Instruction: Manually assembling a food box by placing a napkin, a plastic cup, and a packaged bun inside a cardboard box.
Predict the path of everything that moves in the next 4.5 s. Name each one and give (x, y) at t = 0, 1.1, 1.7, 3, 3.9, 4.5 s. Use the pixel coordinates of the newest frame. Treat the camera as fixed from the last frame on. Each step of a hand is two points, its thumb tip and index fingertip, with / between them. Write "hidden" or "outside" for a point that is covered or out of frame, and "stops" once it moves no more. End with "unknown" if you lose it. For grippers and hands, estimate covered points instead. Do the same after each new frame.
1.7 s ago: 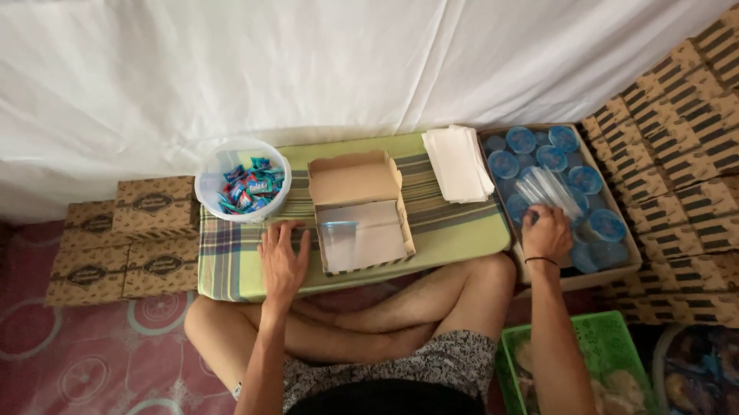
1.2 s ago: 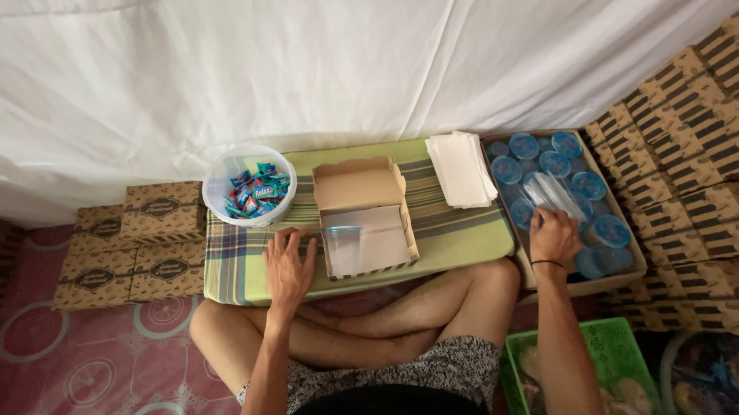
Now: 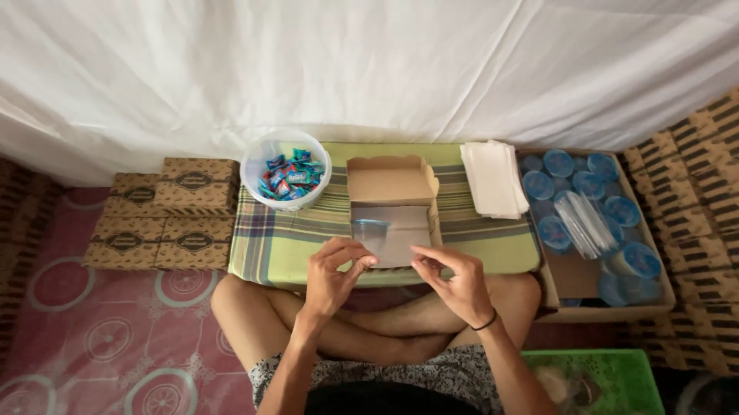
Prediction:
thin clear wrapped straw: (395, 255) (388, 206) (388, 207) hidden hidden hidden
left hand: (376, 258)/(372, 258) (341, 233)/(340, 233) (348, 244)/(340, 216) (370, 272)/(358, 217) stops
right hand: (415, 263)/(409, 253) (415, 205)/(404, 206) (440, 209)/(438, 195) (696, 372)/(698, 367) (706, 407)/(720, 401) (706, 386)/(728, 381)

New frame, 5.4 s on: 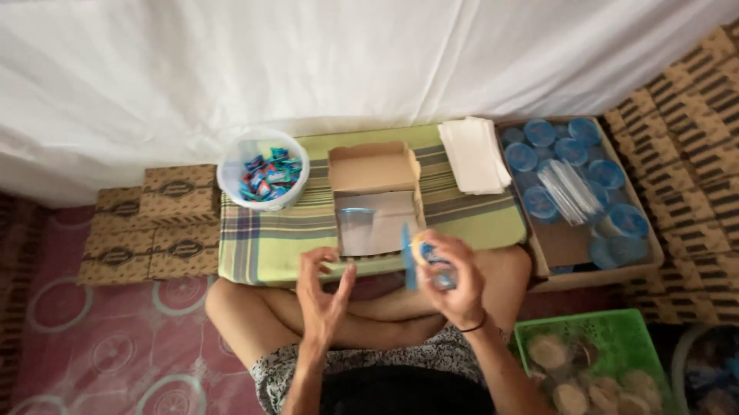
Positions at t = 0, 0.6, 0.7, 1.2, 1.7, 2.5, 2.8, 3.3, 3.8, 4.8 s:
Susu Vanila bun in blue-trimmed packet: (428, 259) (370, 274) (375, 281) (380, 286) (364, 268) (378, 263) (383, 273) (383, 276) (383, 273) (385, 262)
left hand: (355, 265)/(337, 252) (360, 285)/(352, 250) (366, 289)/(358, 253) (351, 253)/(369, 256) (328, 244)/(353, 240) (374, 277)/(365, 276) (382, 277)/(359, 232) (357, 246)/(363, 245) (350, 242)/(366, 242) (387, 269)/(375, 259)
right hand: (417, 265)/(435, 248) (399, 265)/(399, 232) (401, 264)/(393, 255) (404, 247)/(396, 245) (375, 265)/(374, 253) (393, 254)/(391, 239) (396, 249)/(393, 251) (409, 239)/(403, 237) (414, 234)/(397, 235) (402, 249)/(406, 236)

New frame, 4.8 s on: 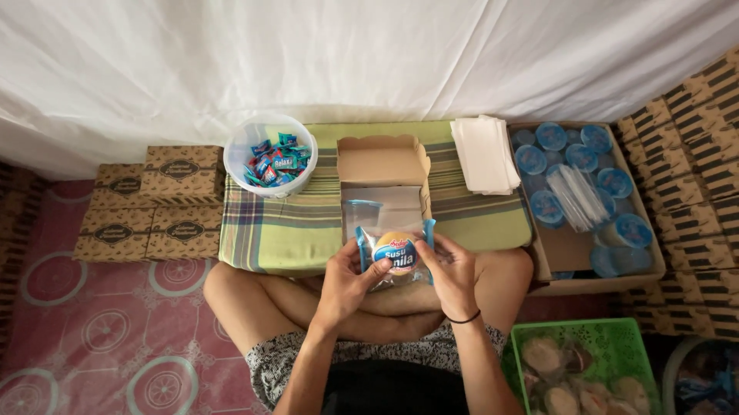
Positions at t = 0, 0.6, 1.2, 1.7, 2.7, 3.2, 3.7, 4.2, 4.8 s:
Susu Vanila bun in blue-trimmed packet: (395, 254) (395, 265) (403, 214) (402, 205) stops
left hand: (397, 260)/(385, 250) (381, 239)/(382, 246) (389, 195)/(384, 188) (389, 183)/(380, 180) (391, 217)/(393, 187) (391, 213)/(391, 186) (394, 221)/(397, 197) (392, 214)/(387, 205) (355, 229)/(344, 192)
right hand: (412, 242)/(417, 229) (422, 235)/(415, 236) (432, 189)/(429, 182) (427, 181)/(430, 177) (413, 223)/(412, 189) (415, 219)/(413, 186) (416, 218)/(414, 200) (414, 217)/(413, 199) (439, 203)/(432, 187)

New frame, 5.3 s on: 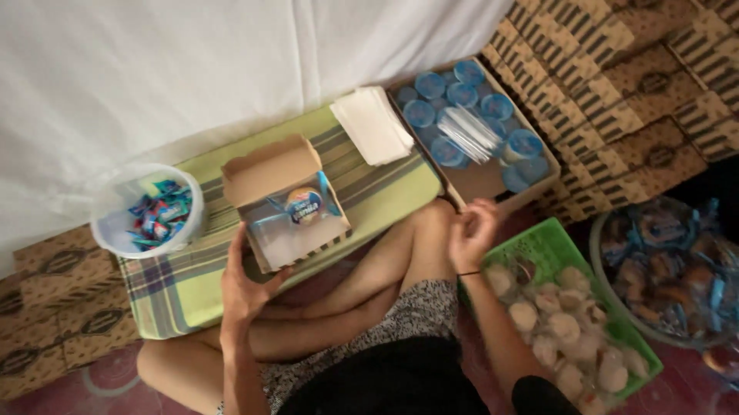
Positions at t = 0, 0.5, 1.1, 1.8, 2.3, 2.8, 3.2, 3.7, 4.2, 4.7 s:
pale round bun in clear wrapper: (499, 279) (499, 279) (504, 248) (318, 255) (294, 263) (311, 258) (305, 262) (310, 261) (316, 260) (317, 261)
left hand: (296, 273)/(242, 221) (299, 272)/(244, 222) (292, 275)/(240, 223) (277, 290)/(279, 262) (273, 297)/(250, 279) (259, 289)/(263, 292) (288, 293)/(276, 276) (292, 284)/(280, 287) (308, 295)/(285, 271) (310, 305)/(272, 265)
right hand: (463, 211)/(468, 204) (498, 280)/(503, 266) (501, 248)/(512, 236) (313, 275)/(309, 282) (315, 304)/(307, 219) (307, 268)/(311, 228) (292, 276)/(296, 244) (298, 281)/(299, 264) (298, 279)/(304, 261) (303, 281)/(312, 268)

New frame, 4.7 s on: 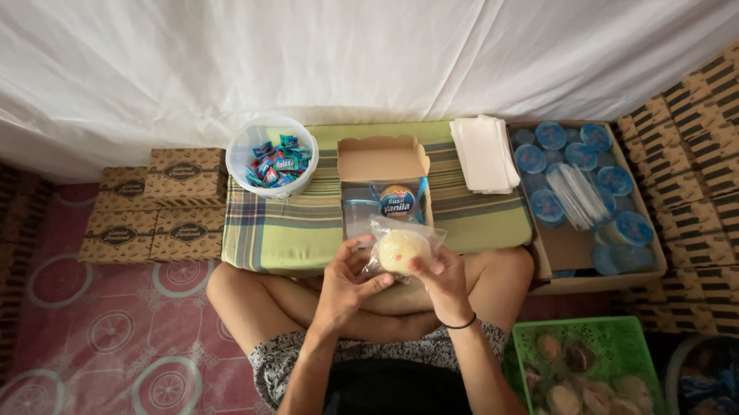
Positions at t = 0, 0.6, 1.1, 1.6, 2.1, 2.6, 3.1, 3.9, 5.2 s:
left hand: (400, 283)/(375, 235) (390, 259)/(382, 245) (371, 240)/(384, 247) (384, 247)/(380, 240) (373, 242)/(374, 227) (391, 251)/(388, 243) (388, 248)/(385, 235) (367, 236)/(372, 223) (382, 273)/(368, 234)
right hand: (401, 260)/(410, 252) (418, 241)/(417, 239) (423, 234)/(418, 232) (433, 227)/(423, 224) (415, 236)/(410, 228) (423, 235)/(421, 231) (417, 247)/(404, 220) (417, 248)/(407, 230) (405, 290)/(410, 224)

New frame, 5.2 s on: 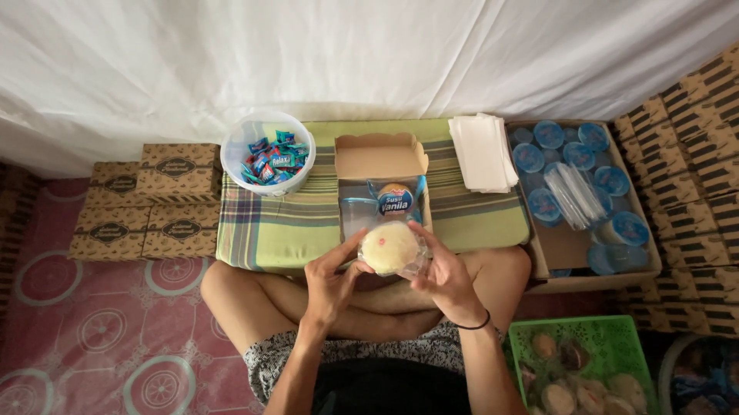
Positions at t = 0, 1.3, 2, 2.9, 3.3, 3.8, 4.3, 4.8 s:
pale round bun in clear wrapper: (390, 248) (398, 209) (403, 221) (400, 228) stops
left hand: (380, 270)/(366, 230) (376, 217)/(374, 193) (382, 229)/(386, 213) (372, 228)/(383, 218) (360, 230)/(371, 204) (340, 223)/(338, 206) (264, 157)/(269, 151) (247, 153)/(249, 154)
right hand: (403, 287)/(408, 221) (416, 220)/(419, 195) (425, 230)/(423, 208) (424, 234)/(422, 218) (420, 228)/(415, 199) (431, 192)/(429, 177) (427, 191)/(423, 180) (426, 189)/(423, 181)

